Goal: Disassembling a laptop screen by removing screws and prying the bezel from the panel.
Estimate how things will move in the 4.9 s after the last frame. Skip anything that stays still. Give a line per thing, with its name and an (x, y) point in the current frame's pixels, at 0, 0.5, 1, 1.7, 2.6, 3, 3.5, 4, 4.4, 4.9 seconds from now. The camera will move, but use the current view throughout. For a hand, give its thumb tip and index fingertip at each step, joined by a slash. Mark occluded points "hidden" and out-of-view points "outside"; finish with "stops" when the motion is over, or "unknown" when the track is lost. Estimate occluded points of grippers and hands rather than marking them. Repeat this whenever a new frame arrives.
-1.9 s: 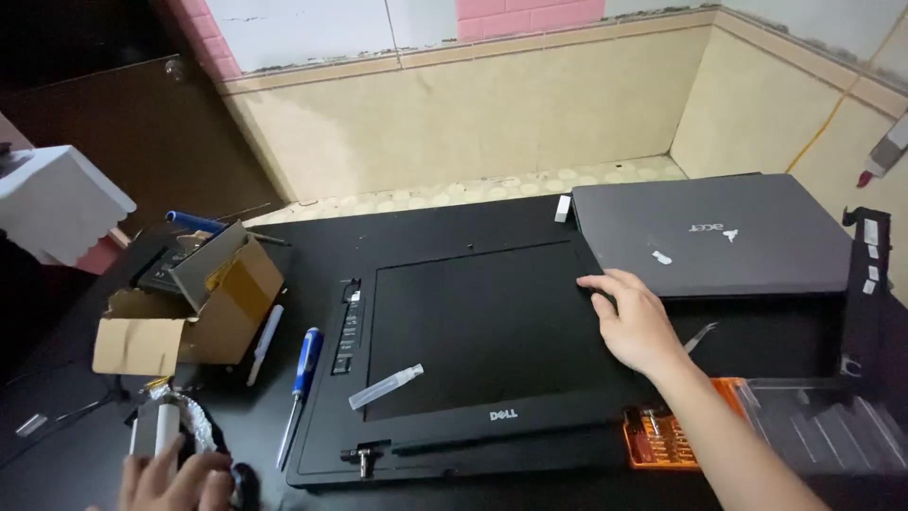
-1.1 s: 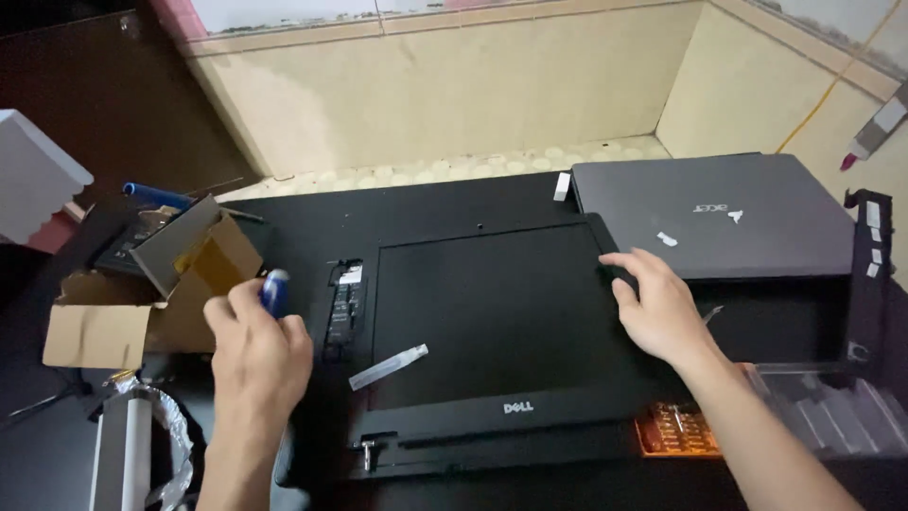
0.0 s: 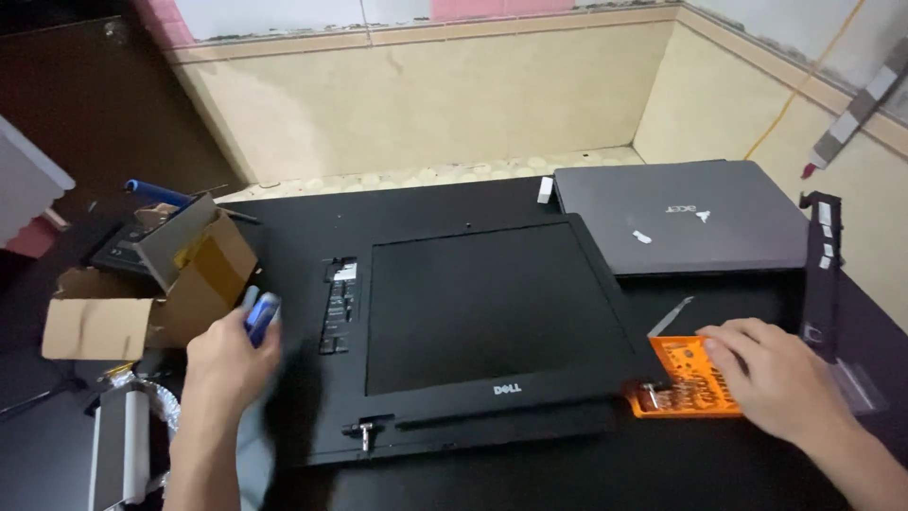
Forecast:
blue-handled screwdriver: (260, 321) (179, 244) (287, 248) (272, 338) (287, 359) (290, 357) (286, 359) (303, 351) (266, 370) (302, 320)
small clear spray bottle: (270, 305) (390, 268) (316, 304) (280, 378) stops
orange screwdriver bit case with clear lid: (717, 380) (703, 359) (711, 354) stops
left hand: (275, 325)/(258, 328) (325, 275)/(339, 228) (320, 257)/(323, 216) (271, 319)/(298, 325) (316, 358)/(299, 348) (323, 358)/(301, 350) (317, 361)/(297, 351) (334, 372)/(318, 305) (278, 369)/(281, 314) (323, 334)/(330, 275)
right hand: (710, 343)/(702, 335) (697, 325)/(692, 322) (667, 309)/(656, 285) (399, 432)/(377, 393) (399, 432)/(377, 385) (394, 432)/(377, 384) (397, 432)/(377, 384) (389, 431)/(373, 386) (337, 372)/(328, 357) (344, 441)/(304, 368)

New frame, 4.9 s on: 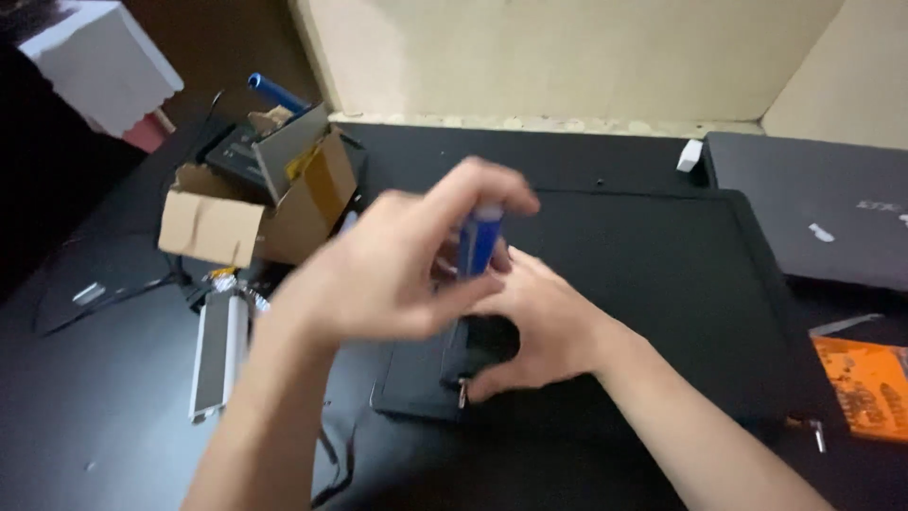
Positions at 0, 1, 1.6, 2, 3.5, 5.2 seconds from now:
blue-handled screwdriver: (474, 258) (466, 242) (489, 237) (836, 255) (868, 337) outside
black Dell laptop screen assembly: (624, 301) (667, 327) (638, 287) (625, 295) (613, 277) (567, 257)
left hand: (497, 280)/(524, 208) (477, 212)/(449, 196) (502, 202)/(462, 185) (857, 304)/(831, 182) (868, 375)/(902, 314) (902, 354)/outside
right hand: (472, 399)/(429, 309) (504, 334)/(502, 317) (710, 242)/(705, 220) (670, 260)/(672, 222) (726, 232)/(714, 247) (709, 334)/(703, 327)

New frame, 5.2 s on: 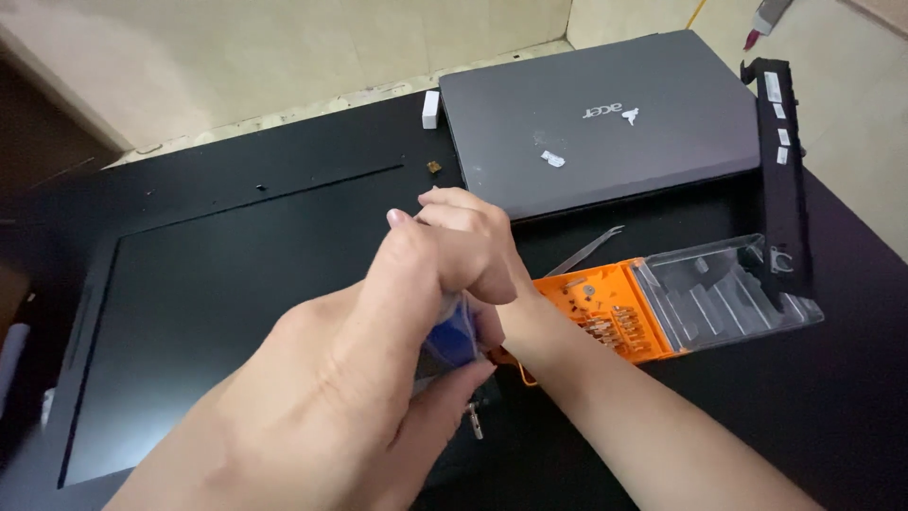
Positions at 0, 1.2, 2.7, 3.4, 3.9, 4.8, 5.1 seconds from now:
blue-handled screwdriver: (454, 338) (470, 339) (431, 320) (404, 339) (408, 361) (438, 371) (443, 360)
black Dell laptop screen assembly: (248, 305) (247, 309) (231, 341) stops
left hand: (455, 375)/(478, 286) (456, 388)/(502, 311) (521, 354)/(465, 247) (447, 362)/(470, 228) (488, 400)/(479, 270) (492, 401)/(522, 271) (512, 410)/(496, 282)
right hand: (467, 312)/(463, 306) (466, 294)/(447, 204) (495, 322)/(469, 268) (440, 372)/(431, 308) (468, 359)/(441, 342) (467, 348)/(442, 334) (451, 372)/(430, 335)

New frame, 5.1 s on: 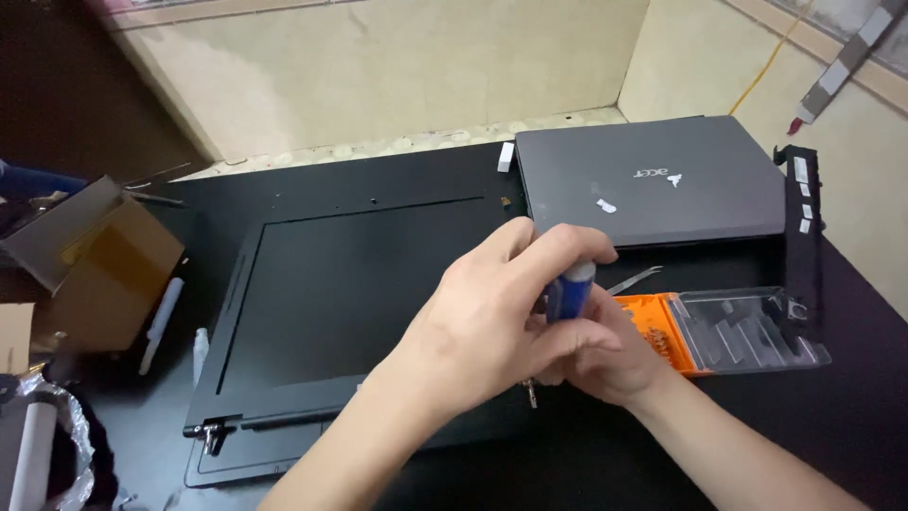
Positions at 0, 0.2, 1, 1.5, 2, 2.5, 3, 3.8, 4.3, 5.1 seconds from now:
blue-handled screwdriver: (566, 301) (567, 292) (557, 308) (546, 295) (560, 290) (569, 314) (562, 326) (551, 315) (536, 313) (530, 308)
left hand: (605, 334)/(605, 258) (571, 317)/(606, 241) (595, 324)/(580, 270) (594, 327)/(547, 268) (571, 317)/(583, 254) (584, 337)/(613, 272) (550, 341)/(621, 289) (595, 345)/(590, 269) (564, 338)/(571, 280) (551, 332)/(545, 286)
right hand: (552, 327)/(534, 307) (568, 322)/(536, 327) (553, 335)/(523, 334) (551, 334)/(506, 240) (555, 336)/(514, 239) (578, 343)/(511, 225) (564, 356)/(499, 233) (562, 349)/(503, 227) (560, 338)/(522, 279) (558, 335)/(493, 248)

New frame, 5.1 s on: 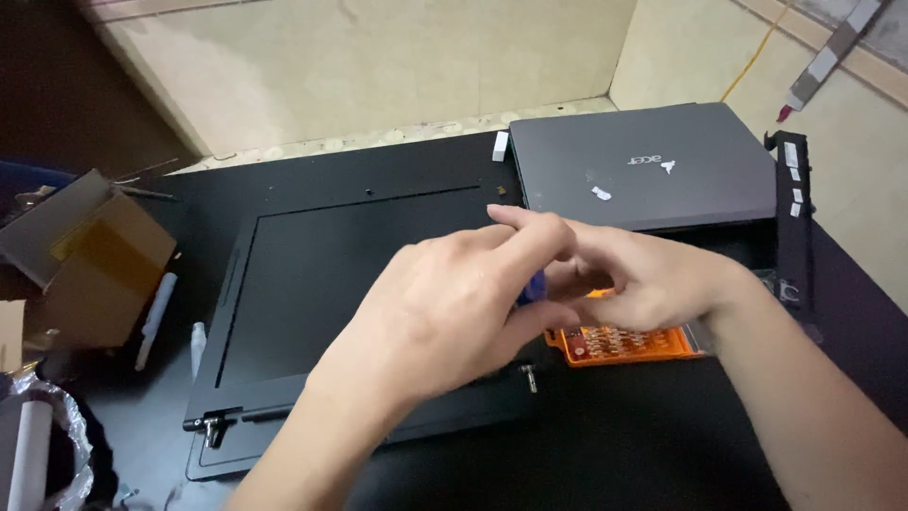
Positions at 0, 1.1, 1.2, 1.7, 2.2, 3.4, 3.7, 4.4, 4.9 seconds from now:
blue-handled screwdriver: (532, 290) (482, 281) (480, 276) (468, 278) (294, 391) (364, 326) (357, 280) (470, 274) (487, 272)
black Dell laptop screen assembly: (363, 292) (363, 292) (363, 292) (363, 292) (392, 289) (389, 327) (381, 313) (352, 284) (365, 273)
left hand: (553, 312)/(548, 266) (503, 264)/(485, 230) (500, 262)/(482, 228) (488, 259)/(470, 223) (362, 272)/(396, 238) (378, 245)/(389, 181) (386, 290)/(379, 158) (467, 312)/(476, 246) (480, 307)/(494, 250)
right hand: (559, 317)/(493, 232) (567, 363)/(540, 340) (575, 355)/(548, 327) (642, 263)/(600, 277) (564, 299)/(509, 302) (452, 432)/(462, 382) (506, 393)/(514, 356) (495, 320)/(500, 318) (489, 329)/(496, 325)

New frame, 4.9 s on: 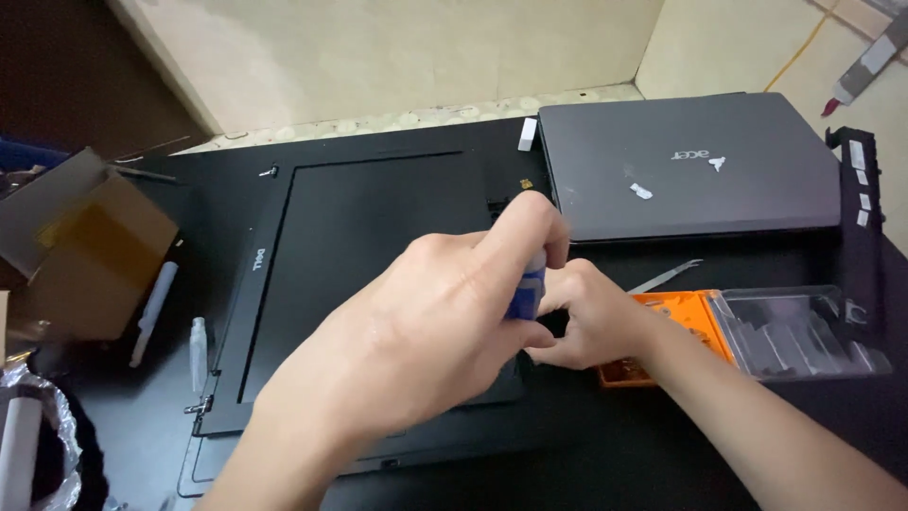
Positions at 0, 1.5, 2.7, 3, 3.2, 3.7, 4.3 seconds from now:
blue-handled screwdriver: (526, 295) (552, 293) (537, 302) (538, 302) (527, 302) (527, 303) (528, 313)
left hand: (516, 336)/(538, 270) (545, 336)/(579, 257) (542, 277)/(595, 234) (551, 292)/(605, 221) (569, 309)/(568, 240) (562, 315)/(563, 247) (522, 320)/(597, 261)
right hand: (515, 348)/(523, 344) (572, 323)/(524, 271) (549, 309)/(502, 290) (541, 320)/(503, 284) (542, 324)/(499, 287) (523, 344)/(495, 294) (527, 313)/(494, 302)

